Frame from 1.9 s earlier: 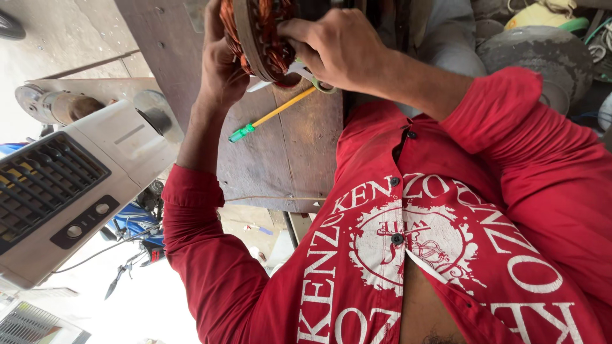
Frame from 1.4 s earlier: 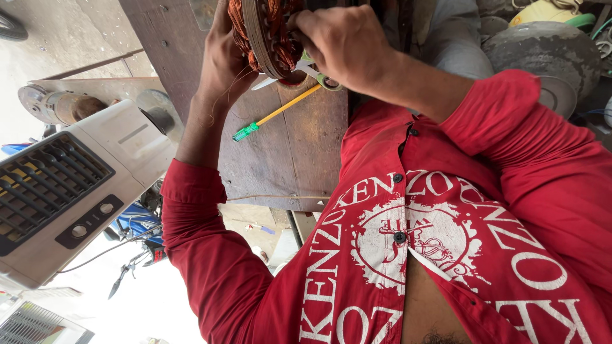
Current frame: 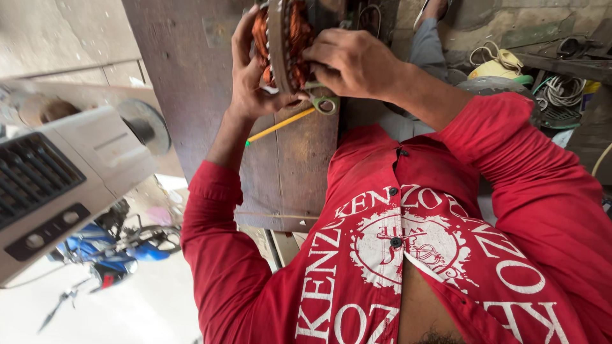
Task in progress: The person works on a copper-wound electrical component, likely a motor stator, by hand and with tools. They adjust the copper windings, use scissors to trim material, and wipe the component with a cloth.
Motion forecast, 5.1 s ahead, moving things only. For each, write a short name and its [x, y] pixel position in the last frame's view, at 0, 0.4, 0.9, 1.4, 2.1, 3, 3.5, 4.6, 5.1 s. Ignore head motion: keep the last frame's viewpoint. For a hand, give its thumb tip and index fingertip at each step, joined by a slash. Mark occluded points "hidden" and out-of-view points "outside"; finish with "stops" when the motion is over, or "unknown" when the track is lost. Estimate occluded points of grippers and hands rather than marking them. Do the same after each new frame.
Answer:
copper-wound motor stator: [282, 46] [281, 57] [282, 45] [272, 40] [291, 41] [284, 29] [273, 52] [282, 55] [284, 52]
left hand: [310, 98]/[284, 41] [305, 102]/[283, 44] [298, 102]/[294, 30] [246, 38]/outside [290, 59]/[298, 28] [273, 52]/[280, 18] [275, 84]/[276, 46] [280, 75]/[281, 40] [283, 85]/[284, 44]
right hand: [316, 70]/[310, 57] [313, 72]/[302, 59] [299, 58]/[298, 33] [293, 58]/[288, 42] [319, 62]/[318, 50] [309, 52]/[309, 39] [300, 72]/[295, 58] [303, 73]/[305, 57] [307, 68]/[309, 56]

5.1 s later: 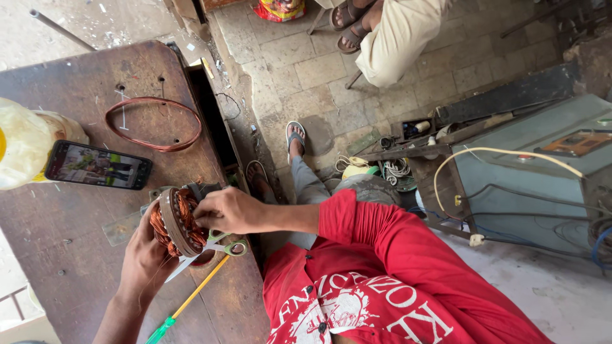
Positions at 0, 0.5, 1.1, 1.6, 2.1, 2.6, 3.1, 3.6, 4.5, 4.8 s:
green-handled scissors: [207, 247] [207, 247] [207, 247] [207, 247] [180, 266] [196, 265] [217, 256] [204, 259] [274, 223] [287, 193]
copper-wound motor stator: [179, 222] [169, 216] [174, 235] [172, 245] [172, 230] stops
left hand: [189, 245]/[179, 217] [176, 231]/[162, 202] [215, 258]/[166, 229] [200, 250]/[172, 237] [141, 299]/[127, 303] [213, 272]/[188, 271] [212, 267]/[190, 267] [228, 270]/[205, 271] [266, 225]/[269, 216] [295, 205]/[290, 196]
right hand: [201, 225]/[200, 217] [212, 228]/[198, 226] [200, 236]/[198, 230] [206, 249]/[195, 239] [225, 253]/[203, 241] [241, 260]/[222, 241] [259, 258]/[244, 239] [245, 260]/[227, 244] [291, 238]/[275, 217] [297, 235]/[290, 205]

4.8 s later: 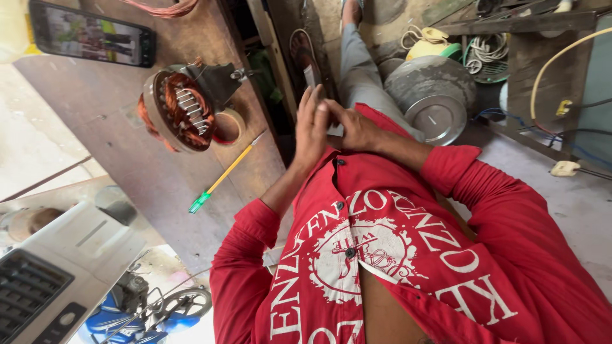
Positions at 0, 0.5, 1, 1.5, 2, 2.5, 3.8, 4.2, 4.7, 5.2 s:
green-handled scissors: [316, 88] [343, 75] [334, 79] [337, 82] [314, 119] [336, 113] [184, 199] [191, 185] stops
green plastic bag: [265, 78] [265, 78] [265, 78] [265, 78] [265, 78] [265, 78] [154, 189] [159, 173] [160, 183] [143, 211]
wooden workbench drawer: [273, 62] [273, 62] [273, 62] [273, 62] [247, 48] [237, 42] [225, 106] [225, 106] [217, 120] [198, 124]
left hand: [325, 104]/[320, 91] [236, 196]/[201, 172] [218, 203]/[190, 178] [250, 211]/[238, 189] [297, 138]/[292, 127] [268, 100]/[269, 107] [246, 135]/[239, 133] [266, 120]/[256, 116] [265, 134]/[261, 131] [271, 137]/[270, 137]
right hand: [324, 140]/[319, 103] [330, 98]/[336, 78] [327, 112]/[330, 90] [327, 109]/[332, 87] [308, 119]/[313, 96] [327, 137]/[331, 111] [202, 198]/[199, 193] [233, 173]/[221, 176] [278, 125]/[269, 122] [274, 138]/[273, 138]

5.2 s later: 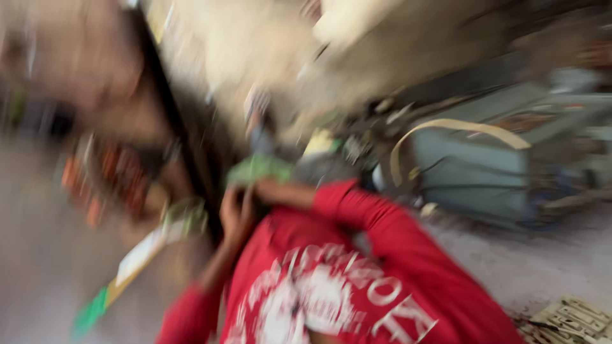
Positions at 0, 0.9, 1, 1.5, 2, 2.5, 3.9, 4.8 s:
green plastic bag: [258, 173] [281, 195] [282, 200] [256, 174] [247, 175] [248, 180] [258, 175] [210, 185]
small white insulation paper piece: hidden hidden hidden hidden hidden hidden [265, 181] [252, 177]
left hand: [250, 189]/[249, 190] [257, 197]/[256, 193] [257, 195]/[257, 192] [240, 186]/[238, 185] [237, 172]/[236, 168] [239, 174]/[238, 170] [247, 183]/[247, 179] [247, 182]/[246, 176]
right hand: [245, 195]/[244, 195] [244, 208]/[240, 203] [249, 199]/[253, 196] [259, 181]/[253, 181] [259, 164]/[259, 154] [259, 169]/[255, 164] [259, 170]/[261, 170] [257, 171]/[250, 168]

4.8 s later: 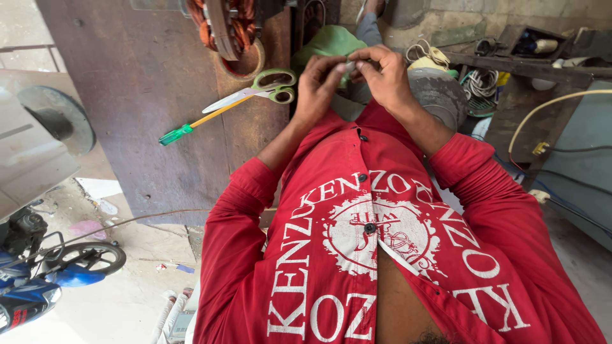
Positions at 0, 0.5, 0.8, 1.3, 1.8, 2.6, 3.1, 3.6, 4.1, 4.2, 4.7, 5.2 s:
green-handled scissors: [252, 92] [252, 92] [252, 92] [252, 92] [252, 92] [263, 103] [274, 93] [275, 88] [278, 94] [278, 89] [270, 48] [262, 46]
green plastic bag: [332, 48] [352, 47] [332, 56] hidden hidden hidden hidden hidden hidden hidden hidden hidden
small white insulation paper piece: [350, 67] [350, 64] [358, 83] hidden hidden [215, 112] [243, 76] [251, 73] [264, 84] [264, 77] [260, 80] [280, 96]
wooden workbench drawer: [298, 24] [298, 24] [298, 24] outside outside hidden hidden hidden hidden hidden hidden hidden
left hand: [342, 71]/[343, 63] [341, 64]/[345, 62] [353, 85]/[350, 79] [329, 121]/[334, 101] [323, 125]/[324, 102] [211, 118]/[199, 106] [240, 86]/[231, 73] [249, 83]/[243, 70] [258, 88]/[256, 75] [260, 87]/[259, 76] [259, 87]/[251, 72] [276, 101]/[274, 86]
right hand: [358, 61]/[352, 54] [339, 87]/[368, 23] [336, 67]/[336, 58] [290, 53]/[284, 42] [330, 63]/[324, 50] [295, 115]/[276, 88] [305, 138]/[278, 83] [306, 136]/[280, 83] [307, 143]/[280, 84] [308, 136]/[283, 79] [302, 83]/[286, 49] [285, 101]/[279, 86]

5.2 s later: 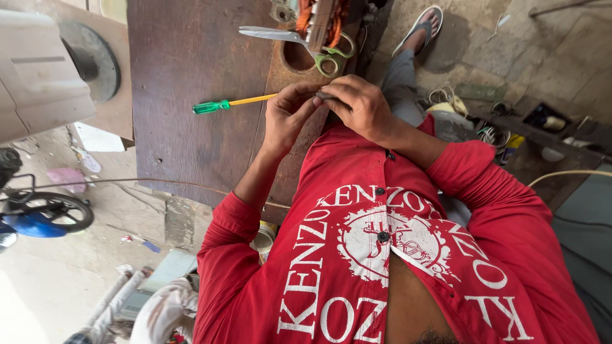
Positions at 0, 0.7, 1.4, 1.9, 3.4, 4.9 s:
copper-wound motor stator: [321, 17] [314, 9] [315, 15] [310, 18] [307, 5] [308, 17]
left hand: [318, 99]/[320, 85] [312, 69]/[311, 7] [301, 73]/[310, 35] [301, 71]/[308, 40] [313, 63]/[306, 3] outside/[294, 18]
right hand: [325, 101]/[326, 86] [345, 34]/[342, 18] [341, 28]/[348, 12] [337, 30]/[343, 18] [338, 40]/[332, 16] unknown

